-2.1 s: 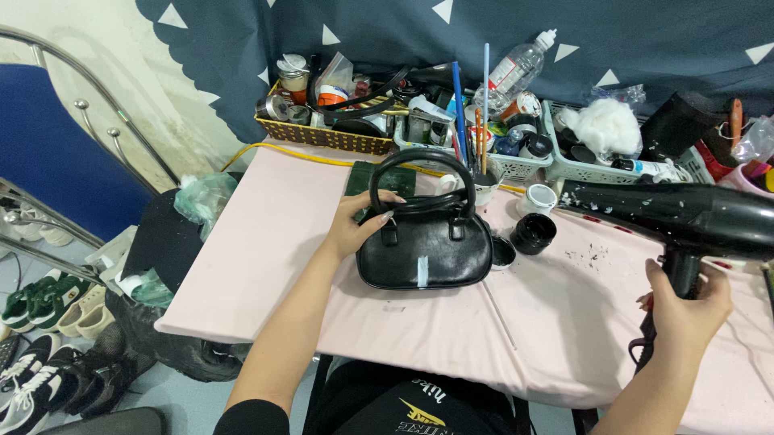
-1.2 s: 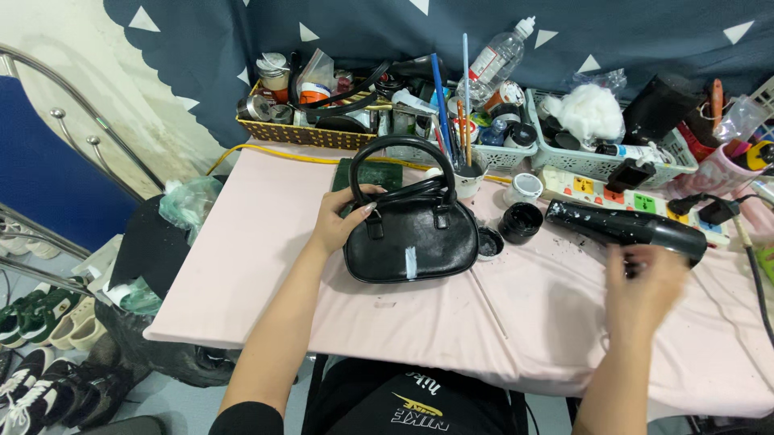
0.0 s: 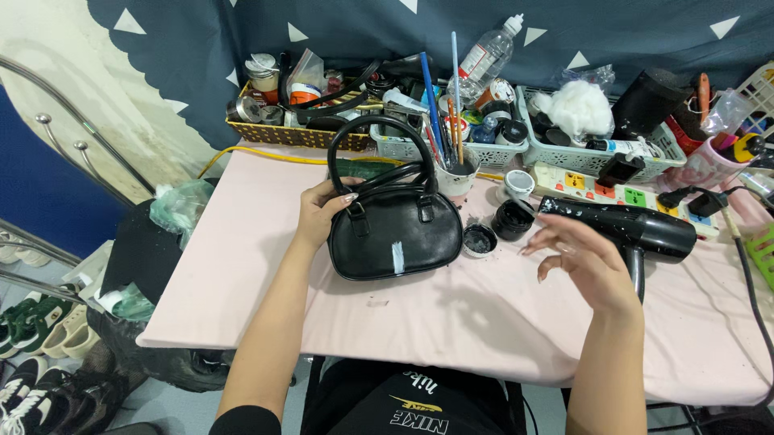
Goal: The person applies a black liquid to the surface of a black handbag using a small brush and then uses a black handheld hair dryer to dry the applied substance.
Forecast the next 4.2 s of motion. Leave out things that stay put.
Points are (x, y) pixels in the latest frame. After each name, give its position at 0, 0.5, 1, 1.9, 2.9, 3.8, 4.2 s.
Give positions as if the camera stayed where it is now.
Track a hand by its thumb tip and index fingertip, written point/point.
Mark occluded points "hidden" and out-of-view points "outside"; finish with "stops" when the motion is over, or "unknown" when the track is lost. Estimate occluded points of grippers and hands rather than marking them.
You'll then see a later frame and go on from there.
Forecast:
small clear-handled paintbrush: (568, 245) (523, 224) (524, 223) (523, 229) stops
right hand: (562, 250)/(546, 226) (519, 219)/(512, 228) (519, 215)/(514, 223) (514, 225)/(513, 227) (521, 222)/(518, 230) (506, 226)/(505, 225) (512, 226)/(512, 230)

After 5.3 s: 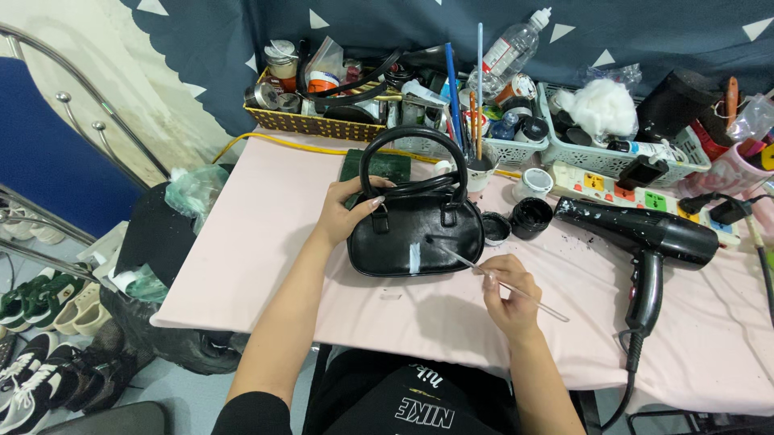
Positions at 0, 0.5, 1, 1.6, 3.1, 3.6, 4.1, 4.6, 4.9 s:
small clear-handled paintbrush: (496, 279) (484, 282) (482, 277) (494, 284) (499, 280) (535, 243) (537, 241) (585, 282) (507, 284)
paint-covered jar lid: (493, 227) (493, 227) (493, 227) (493, 227) (493, 227) (497, 227) (501, 241) stops
right hand: (484, 271)/(492, 269) (472, 277)/(482, 272) (476, 273)/(483, 270) (477, 271)/(487, 269) (491, 264)/(496, 271) (521, 237)/(530, 233) (528, 239)/(536, 237) (567, 258)/(573, 260) (498, 275)/(511, 277)

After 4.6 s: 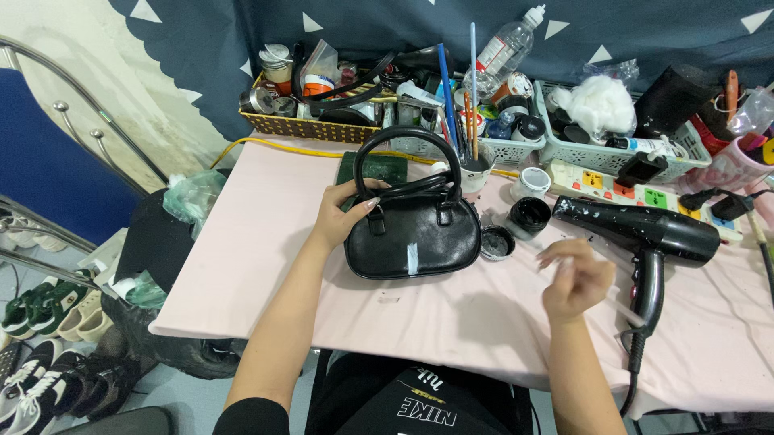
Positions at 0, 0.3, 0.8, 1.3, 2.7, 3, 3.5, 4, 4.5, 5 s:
small clear-handled paintbrush: (580, 280) (503, 284) (500, 286) (483, 281) (487, 288) (481, 282) (441, 278) (469, 258) (478, 267) (489, 273)
right hand: (563, 257)/(568, 258) (494, 275)/(506, 277) (481, 276)/(488, 274) (477, 282)/(483, 281) (468, 279)/(475, 278) (470, 272)/(478, 274) (432, 278)/(435, 272) (452, 247)/(452, 253) (463, 254)/(469, 256) (481, 258)/(484, 264)

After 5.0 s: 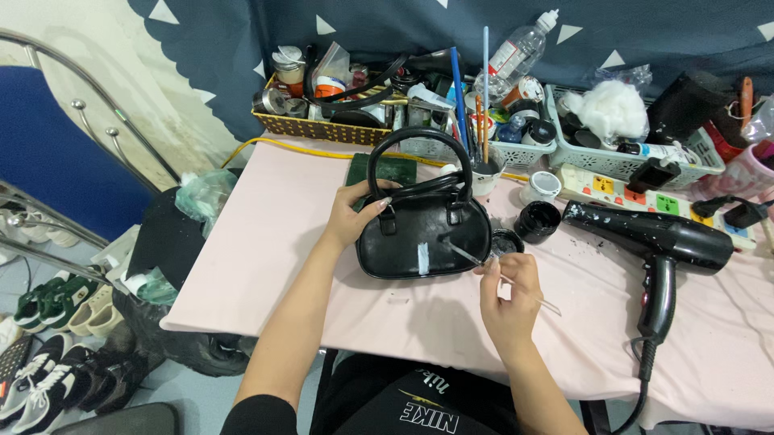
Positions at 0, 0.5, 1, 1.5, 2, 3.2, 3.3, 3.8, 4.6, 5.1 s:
small clear-handled paintbrush: (501, 277) (644, 234) (597, 221) (600, 236) (563, 243) (496, 289) stops
right hand: (493, 262)/(495, 268) (628, 223)/(630, 229) (571, 214)/(580, 216) (579, 226)/(586, 234) (554, 234)/(562, 246) (491, 283)/(491, 286) (495, 274)/(494, 280) stops

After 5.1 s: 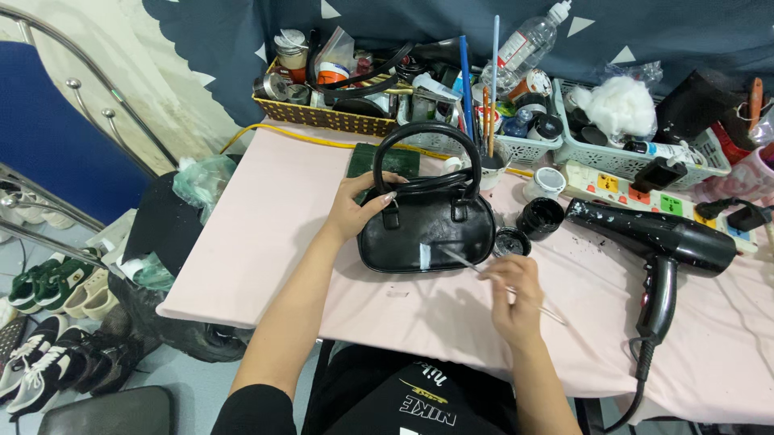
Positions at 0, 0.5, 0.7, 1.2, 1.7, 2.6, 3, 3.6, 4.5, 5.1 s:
small clear-handled paintbrush: (502, 284) (509, 268) (495, 269) (497, 272) (504, 277) (487, 283) (500, 279) (499, 277) (504, 285) (472, 269)
right hand: (492, 272)/(496, 278) (507, 261)/(513, 266) (484, 263)/(492, 268) (481, 266)/(490, 268) (487, 266)/(496, 268) (472, 275)/(480, 277) (487, 269)/(495, 270) (488, 265)/(496, 269) (488, 268)/(496, 274) (458, 262)/(461, 267)

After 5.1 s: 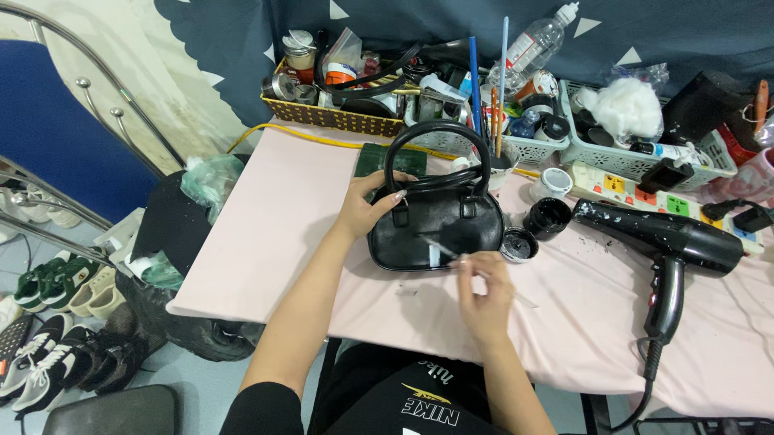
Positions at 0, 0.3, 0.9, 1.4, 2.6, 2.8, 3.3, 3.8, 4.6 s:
small clear-handled paintbrush: (478, 269) (493, 285) (494, 268) (459, 284) (490, 250) (509, 265) (557, 280) (641, 284) (571, 261)
left hand: (400, 195)/(406, 179) (400, 194)/(406, 179) (399, 195)/(405, 179) (399, 195)/(405, 179) (398, 195)/(405, 179) (398, 192)/(405, 177) (394, 179)/(400, 167) (397, 195)/(404, 180) (400, 194)/(406, 180)
right hand: (463, 262)/(467, 267) (472, 268)/(480, 269) (478, 255)/(485, 258) (443, 269)/(448, 269) (485, 256)/(495, 256) (492, 253)/(502, 255) (545, 267)/(555, 271) (627, 267)/(632, 277) (560, 254)/(566, 258)

